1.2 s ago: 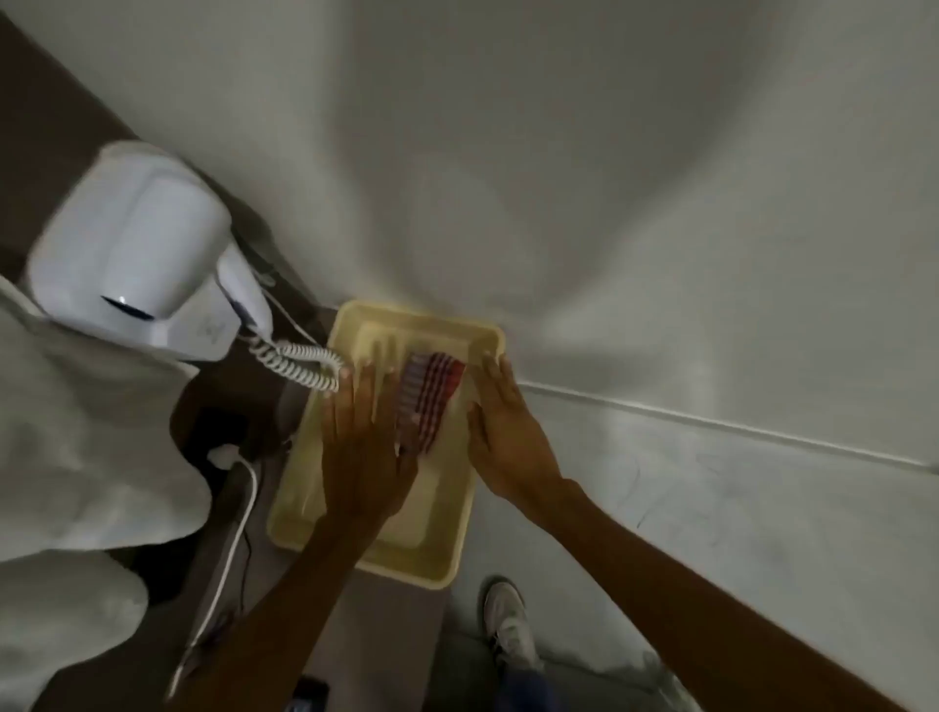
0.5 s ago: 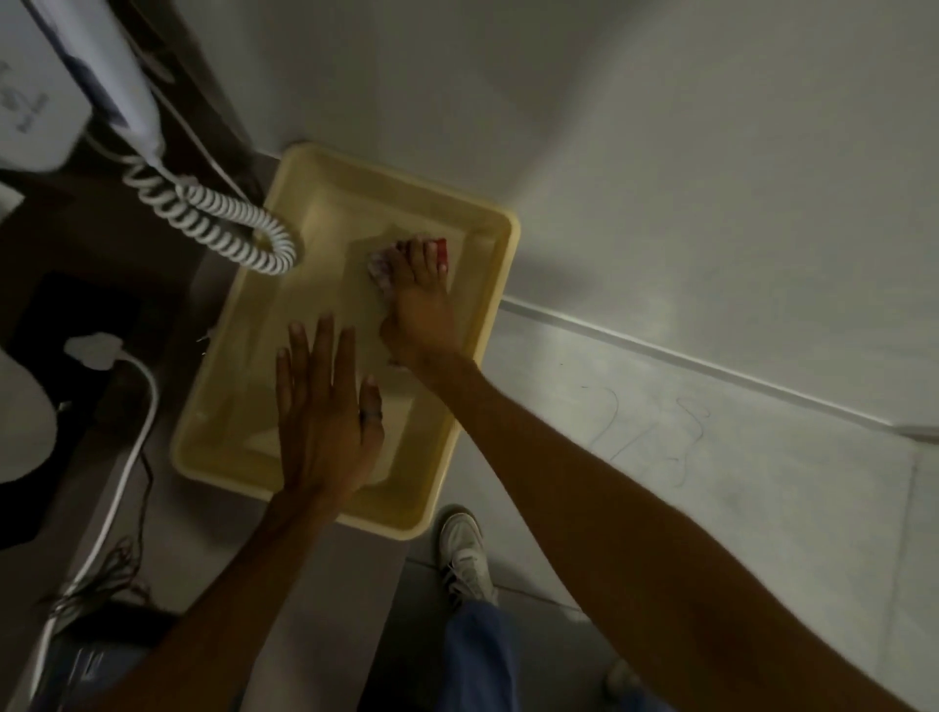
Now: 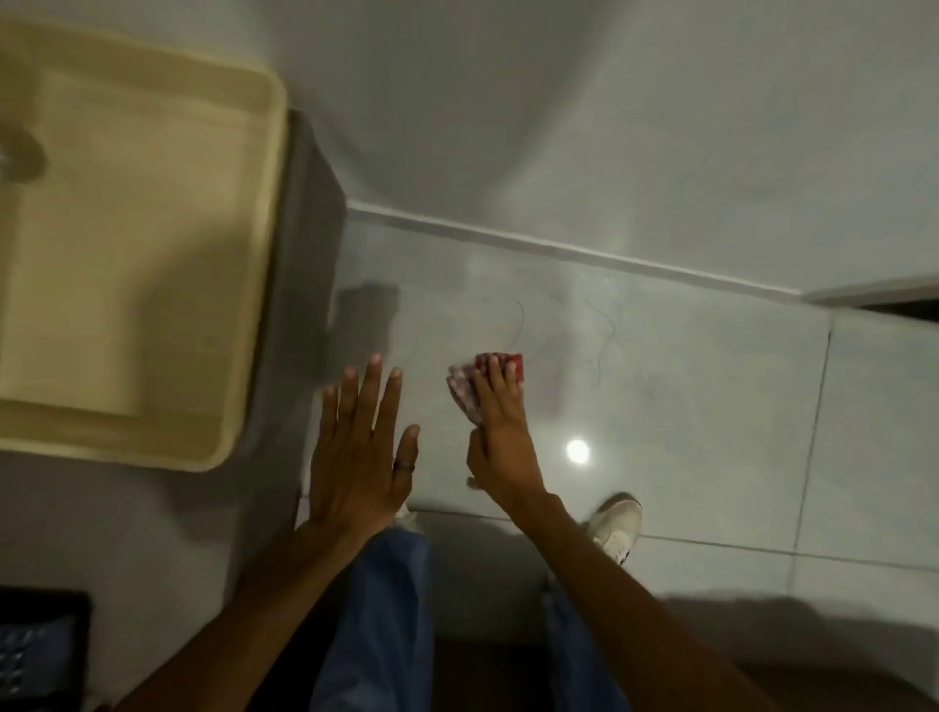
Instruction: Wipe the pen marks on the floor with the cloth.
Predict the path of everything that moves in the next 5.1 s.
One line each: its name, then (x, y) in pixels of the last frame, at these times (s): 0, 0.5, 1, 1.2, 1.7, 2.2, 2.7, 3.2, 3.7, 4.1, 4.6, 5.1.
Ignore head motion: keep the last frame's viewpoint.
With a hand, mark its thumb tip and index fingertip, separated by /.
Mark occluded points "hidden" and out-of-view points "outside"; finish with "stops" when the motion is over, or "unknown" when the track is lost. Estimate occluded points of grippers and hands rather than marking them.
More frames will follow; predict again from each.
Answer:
red and white checkered cloth: (486, 382) (587, 392) (619, 358) (584, 351) (617, 310) (622, 298) (533, 403) (571, 295) (517, 342) (484, 301) (502, 322) (516, 340)
left hand: (414, 421)/(389, 364) (489, 394)/(473, 358) (454, 360)/(442, 331) stops
right hand: (480, 423)/(484, 362) (569, 420)/(575, 383) (595, 367)/(611, 344) (571, 369)/(578, 341) (595, 316)/(613, 293) (603, 310)/(614, 283) (527, 434)/(521, 406) (548, 302)/(562, 276) (515, 365)/(505, 340) (476, 329)/(469, 301) (485, 340)/(491, 311) (517, 364)/(505, 340)

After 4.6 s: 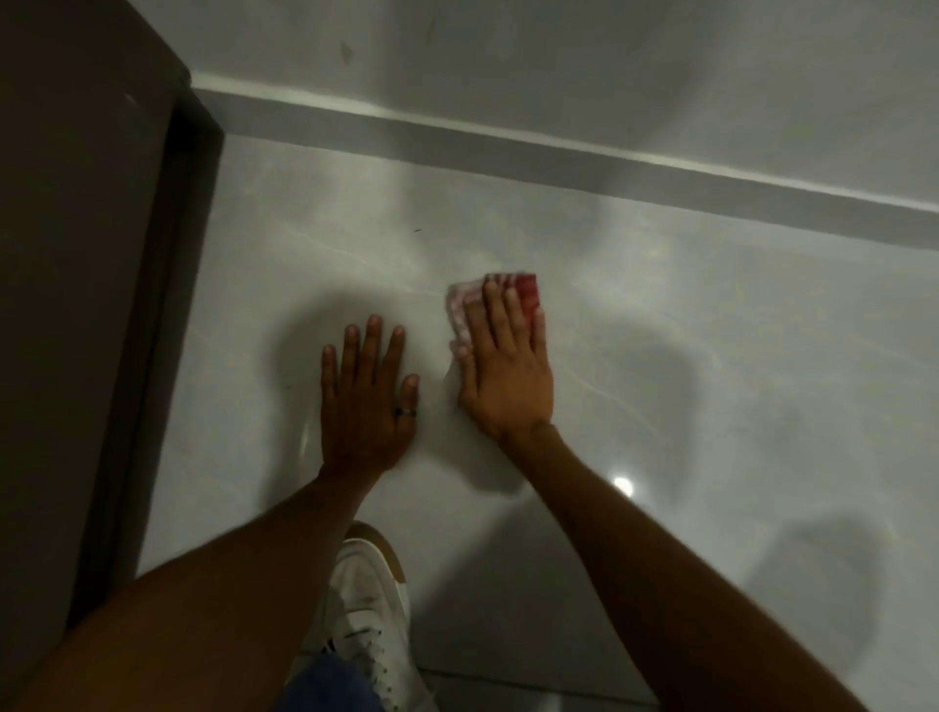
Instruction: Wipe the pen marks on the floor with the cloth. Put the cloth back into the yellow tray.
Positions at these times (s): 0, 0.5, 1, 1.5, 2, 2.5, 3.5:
red and white checkered cloth: (494, 305) (523, 340) (477, 451) (448, 222) (614, 280) (505, 222) (539, 486)
left hand: (405, 374)/(388, 324) (404, 374)/(390, 325) (403, 373)/(389, 324) (404, 371)/(388, 323) (403, 375)/(388, 324) (402, 374)/(387, 326) (436, 556)/(505, 517)
right hand: (465, 340)/(477, 286) (527, 386)/(503, 342) (451, 513)/(448, 454) (420, 260)/(435, 209) (580, 308)/(598, 260) (463, 252)/(487, 205) (600, 437)/(493, 424)

